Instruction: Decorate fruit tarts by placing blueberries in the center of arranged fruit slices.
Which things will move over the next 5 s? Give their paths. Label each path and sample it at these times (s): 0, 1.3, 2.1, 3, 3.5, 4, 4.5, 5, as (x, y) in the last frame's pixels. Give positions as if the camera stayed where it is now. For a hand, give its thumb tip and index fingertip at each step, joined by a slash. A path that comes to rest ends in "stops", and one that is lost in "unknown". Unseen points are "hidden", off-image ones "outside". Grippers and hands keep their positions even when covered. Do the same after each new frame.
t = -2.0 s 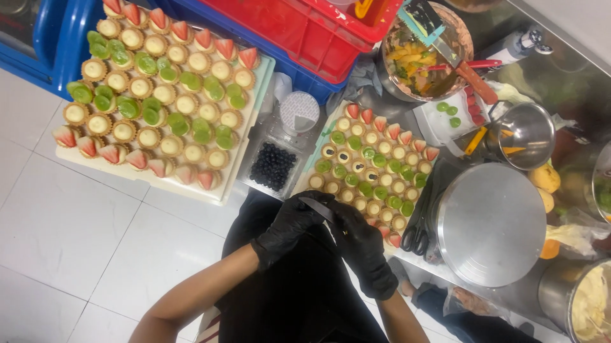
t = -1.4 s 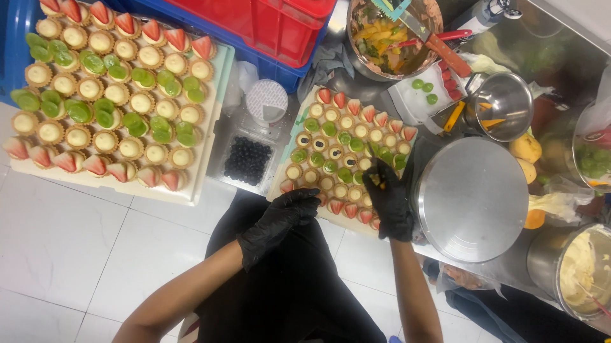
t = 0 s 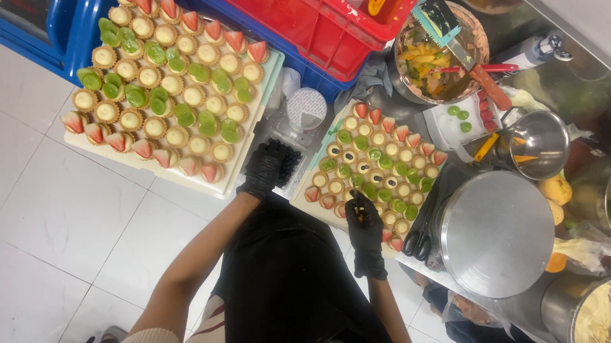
small knife with orange handle: (356, 198) (339, 194) (334, 194) (337, 216) (327, 237) (340, 223) (396, 200) (416, 176)
left hand: (279, 158)/(284, 149) (283, 167)/(287, 156) (290, 154)/(291, 146) (322, 200)/(330, 181) (319, 200)/(328, 171) (332, 220)/(339, 192) (333, 215)/(338, 191) (316, 201)/(321, 184)
right hand: (348, 206)/(354, 194) (333, 204)/(336, 192) (328, 206)/(331, 190) (344, 209)/(327, 189) (329, 231)/(326, 205) (341, 224)/(342, 207) (382, 205)/(393, 189) (409, 188)/(420, 175)

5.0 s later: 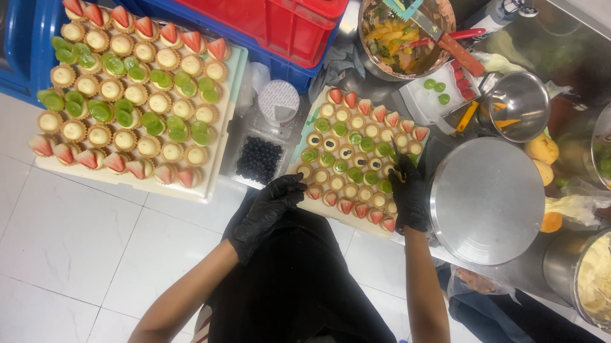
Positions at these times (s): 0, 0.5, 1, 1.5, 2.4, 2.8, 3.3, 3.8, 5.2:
small knife with orange handle: (397, 160) (405, 159) (376, 184) (335, 204) (327, 231) (326, 231) (324, 233) (329, 247) hidden
round metal cake turntable: (489, 201) (489, 201) (489, 201) (489, 201) (489, 201) (489, 201) (489, 201) (489, 201) (497, 210)
blueberry: hidden hidden hidden (302, 172) (314, 197) (312, 199) (312, 204) hidden hidden
left hand: (298, 198)/(301, 179) (264, 176)/(264, 163) (253, 139)/(270, 149) (295, 181)/(299, 166) (304, 215)/(310, 198) (302, 211)/(313, 194) (302, 222)/(311, 204) (304, 220)/(310, 195) (293, 193)/(296, 164)
right hand: (391, 173)/(400, 158) (392, 172)/(403, 158) (368, 191)/(377, 176) (339, 209)/(332, 182) (328, 223)/(321, 191) (329, 227)/(324, 196) (327, 229)/(321, 195) (331, 243)/(327, 210) (426, 194)/(427, 182)

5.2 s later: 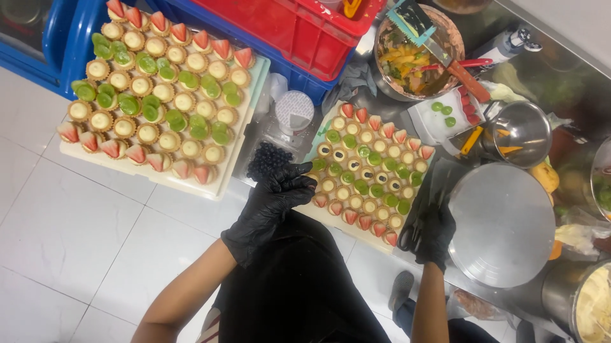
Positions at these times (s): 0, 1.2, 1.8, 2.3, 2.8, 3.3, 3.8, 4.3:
small knife with orange handle: hidden (387, 206) (423, 194) (438, 195) (412, 204) (392, 211) (324, 222) (318, 242)
round metal cake turntable: (502, 225) (520, 219) stops
blueberry: hidden hidden hidden hidden hidden hidden (308, 189) (303, 208)
left hand: (305, 195)/(309, 167) (334, 208)/(342, 191) (286, 183)/(287, 166) (273, 166)/(279, 159) (273, 158)/(273, 151) (288, 161)/(289, 159) (305, 198)/(308, 177) (295, 233)/(295, 216)
right hand: (431, 206)/(433, 194) (370, 208)/(380, 186) (410, 196)/(423, 178) (418, 196)/(429, 181) (401, 208)/(413, 194) (380, 211)/(389, 196) (328, 213)/(314, 191) (317, 235)/(298, 209)

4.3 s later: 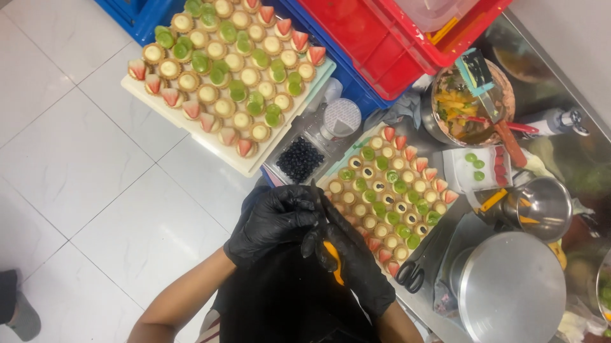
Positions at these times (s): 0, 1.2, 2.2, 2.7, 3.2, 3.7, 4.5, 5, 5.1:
small knife with orange handle: (327, 236) (268, 135) (299, 84) (328, 158) (321, 151) (321, 152) (314, 155) (325, 169) (325, 167)
blueberry: (314, 202) hidden hidden (286, 99) stops
left hand: (310, 219)/(315, 203) (266, 143)/(280, 117) (184, 92)/(202, 75) (242, 163)/(255, 157) (263, 169)/(274, 164) (257, 160)/(270, 155) (261, 164)/(273, 159) (264, 154)/(281, 142) (262, 154)/(278, 144)
right hand: (330, 228)/(317, 199) (268, 144)/(271, 111) (286, 103)/(303, 79) (319, 159)/(325, 157) (311, 151)/(321, 153) (313, 151)/(321, 148) (307, 158)/(320, 141) (283, 162)/(315, 142) (284, 161)/(314, 140)

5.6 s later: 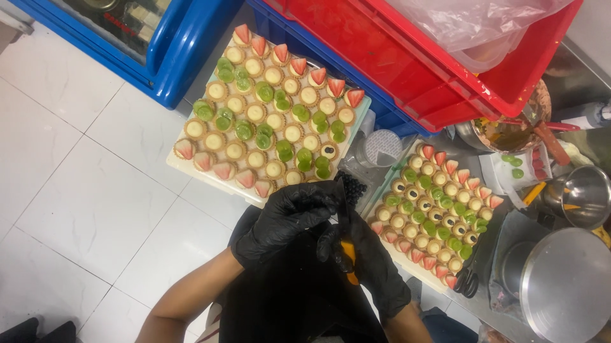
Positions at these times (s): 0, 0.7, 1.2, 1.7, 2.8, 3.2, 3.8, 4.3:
small knife with orange handle: (346, 233) (338, 238) (352, 210) (296, 206) (320, 125) (380, 170) (353, 189) (348, 184)
blueberry: (336, 200) hidden hidden hidden hidden (308, 145) stops
left hand: (325, 216)/(333, 203) (319, 223)/(326, 206) (306, 196)/(310, 163) (296, 203)/(305, 178) (257, 184)/(263, 159) (252, 179)/(258, 159) (272, 191)/(278, 170) (274, 193)/(281, 172)
right hand: (355, 222)/(334, 206) (337, 226)/(327, 199) (326, 220)/(331, 195) (301, 208)/(295, 181) (310, 146)/(323, 118) (362, 175)/(368, 162) (340, 194)/(349, 180) (331, 192)/(344, 179)

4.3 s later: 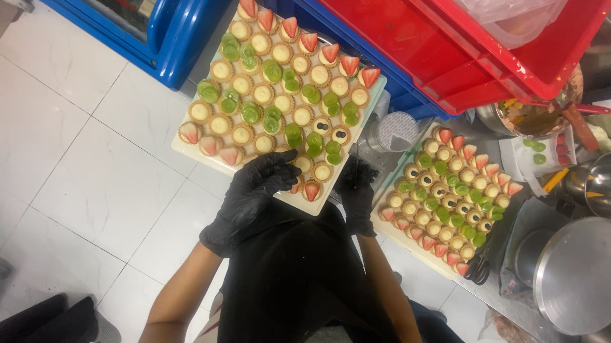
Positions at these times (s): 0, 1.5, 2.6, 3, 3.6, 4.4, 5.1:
small knife with orange handle: (357, 168) (324, 213) (348, 199) (288, 196) (312, 115) (368, 141) (368, 193)
blueberry: hidden (309, 177) hidden hidden hidden (301, 119) (301, 119)
left hand: (284, 178)/(291, 156) (301, 190)/(309, 166) (285, 169)/(287, 137) (290, 187)/(297, 152) (272, 159)/(271, 127) (239, 158)/(237, 127) (291, 181)/(297, 165)
right hand: (340, 177)/(353, 163) (326, 197)/(309, 169) (319, 208)/(314, 184) (295, 194)/(285, 167) (308, 130)/(314, 109) (350, 137)/(358, 122) (355, 189)/(370, 177)

